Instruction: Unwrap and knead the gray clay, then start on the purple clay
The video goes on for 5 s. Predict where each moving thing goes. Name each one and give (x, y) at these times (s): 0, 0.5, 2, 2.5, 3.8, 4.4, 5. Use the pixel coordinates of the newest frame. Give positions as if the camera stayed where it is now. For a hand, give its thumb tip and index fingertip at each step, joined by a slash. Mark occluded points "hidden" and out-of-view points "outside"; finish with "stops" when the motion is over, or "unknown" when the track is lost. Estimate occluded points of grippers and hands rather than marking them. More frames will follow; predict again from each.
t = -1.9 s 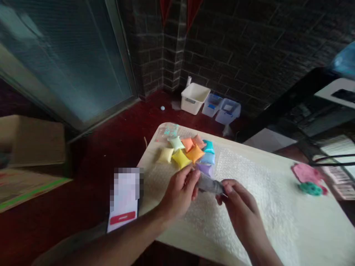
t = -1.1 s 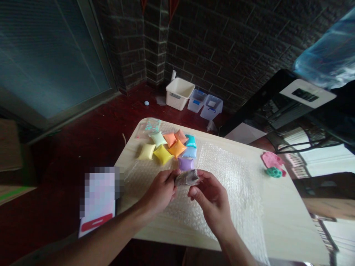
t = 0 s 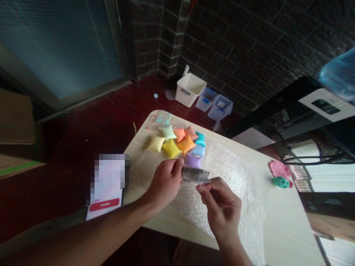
gray clay in clear plastic wrapper: (195, 175) (194, 174) (191, 186) (194, 179) (204, 186) (200, 177) (206, 176)
left hand: (186, 160)/(181, 173) (183, 157)/(179, 173) (199, 169)/(200, 187) (202, 192)/(197, 197) (210, 175)/(199, 191) (203, 178)/(202, 181) (208, 184)/(203, 183)
right hand: (198, 187)/(200, 193) (197, 182)/(201, 185) (204, 190)/(205, 195) (197, 189)/(200, 192) (213, 190)/(212, 200) (200, 185)/(203, 189) (203, 183)/(210, 187)

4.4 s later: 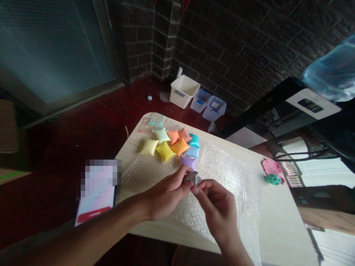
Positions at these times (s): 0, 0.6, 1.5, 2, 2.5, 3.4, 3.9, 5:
gray clay in clear plastic wrapper: (193, 179) (199, 178) (197, 169) (201, 175) (188, 175) (189, 185) (191, 176) (186, 175)
left hand: (196, 180)/(195, 183) (201, 186)/(196, 185) (198, 178)/(195, 165) (192, 181)/(195, 170) (190, 186)/(191, 186) (190, 171)/(181, 183) (187, 168)/(182, 176) (180, 163)/(175, 173)
right hand: (193, 187)/(196, 192) (197, 185)/(203, 189) (209, 176)/(208, 180) (196, 182)/(194, 189) (206, 184)/(201, 182) (190, 194)/(190, 185) (202, 180)/(202, 179) (193, 185)/(195, 184)

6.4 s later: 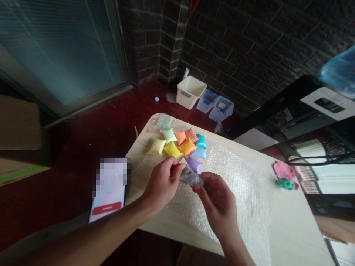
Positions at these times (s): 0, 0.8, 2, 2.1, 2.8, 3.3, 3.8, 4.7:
gray clay in clear plastic wrapper: (190, 175) (195, 176) (198, 176) (198, 175) (202, 174) (204, 175) (201, 175) (199, 178)
left hand: (184, 164)/(180, 173) (187, 161)/(181, 172) (191, 162)/(181, 178) (190, 161)/(185, 177) (193, 166)/(193, 177) (196, 169)/(191, 181) (200, 178)/(194, 177) (198, 165)/(186, 177)
right hand: (196, 185)/(200, 176) (200, 186)/(207, 173) (204, 184)/(209, 173) (205, 183)/(211, 173) (212, 181)/(217, 172) (215, 180)/(219, 171) (210, 181)/(212, 172) (206, 180)/(207, 171)

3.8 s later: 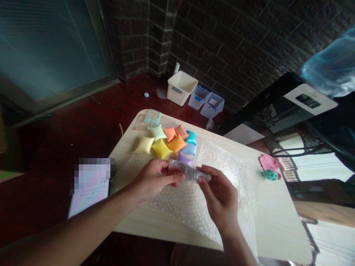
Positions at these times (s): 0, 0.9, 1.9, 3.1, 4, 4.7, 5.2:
gray clay in clear plastic wrapper: (190, 173) (188, 176) (186, 177) (187, 177) (181, 181) (186, 177) (185, 175)
left hand: (188, 176)/(183, 175) (186, 163)/(175, 175) (179, 170)/(166, 179) (184, 168)/(181, 172) (181, 160)/(167, 168) (189, 170)/(178, 186) (175, 158)/(172, 165)
right hand: (198, 179)/(201, 169) (194, 178)/(196, 168) (191, 186)/(191, 179) (190, 180)/(188, 177) (185, 187)/(183, 181) (189, 183)/(183, 183) (194, 177)/(191, 182)

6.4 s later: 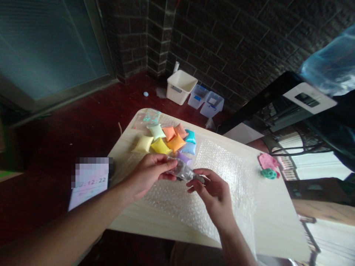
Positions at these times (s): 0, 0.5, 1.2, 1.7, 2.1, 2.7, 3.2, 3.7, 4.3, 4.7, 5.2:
gray clay in clear plastic wrapper: (184, 171) (185, 173) (187, 182) (187, 183) (189, 177) (190, 179) (187, 176) (191, 183) (185, 178) (188, 171) (188, 177)
left hand: (182, 162)/(179, 165) (180, 164)/(180, 168) (186, 190)/(192, 175) (188, 187)/(190, 180) (183, 174)/(179, 179) (185, 171)/(180, 181) (180, 163)/(180, 171) (187, 172)/(183, 175) (174, 165)/(174, 170) (188, 174)/(180, 177) (189, 182)/(180, 185)
right hand: (193, 181)/(193, 173) (191, 179)/(192, 178) (183, 188)/(182, 179) (185, 188)/(183, 182) (192, 183)/(192, 181) (190, 184)/(186, 179) (191, 181)/(188, 177) (190, 189)/(188, 188) (186, 182)/(184, 183) (190, 178)/(187, 179) (189, 184)/(187, 176)

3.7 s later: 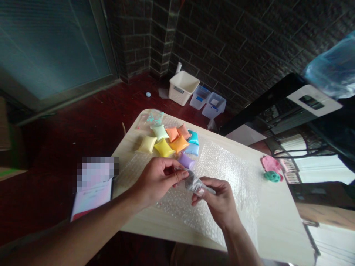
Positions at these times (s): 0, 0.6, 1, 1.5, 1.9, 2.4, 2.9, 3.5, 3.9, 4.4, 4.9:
gray clay in clear plastic wrapper: (195, 184) (188, 179) (192, 173) (192, 179) (191, 179) (188, 182) (188, 181) (183, 182) (181, 185) (185, 184) (186, 184)
left hand: (191, 173)/(187, 176) (178, 166)/(177, 171) (191, 175)/(184, 178) (192, 183)/(183, 187) (187, 169)/(185, 174) (186, 166)/(183, 175) (195, 189)/(190, 186) (191, 189)/(184, 192) (191, 199)/(190, 197) (191, 178)/(190, 168) (194, 186)/(194, 177)
right hand: (194, 190)/(192, 190) (189, 184)/(187, 184) (194, 179)/(190, 181) (193, 185)/(190, 177) (196, 187)/(194, 176) (192, 189)/(188, 180) (196, 194)/(188, 180) (187, 199)/(181, 178) (190, 199)/(180, 189) (194, 195)/(189, 188) (196, 192)/(193, 194)

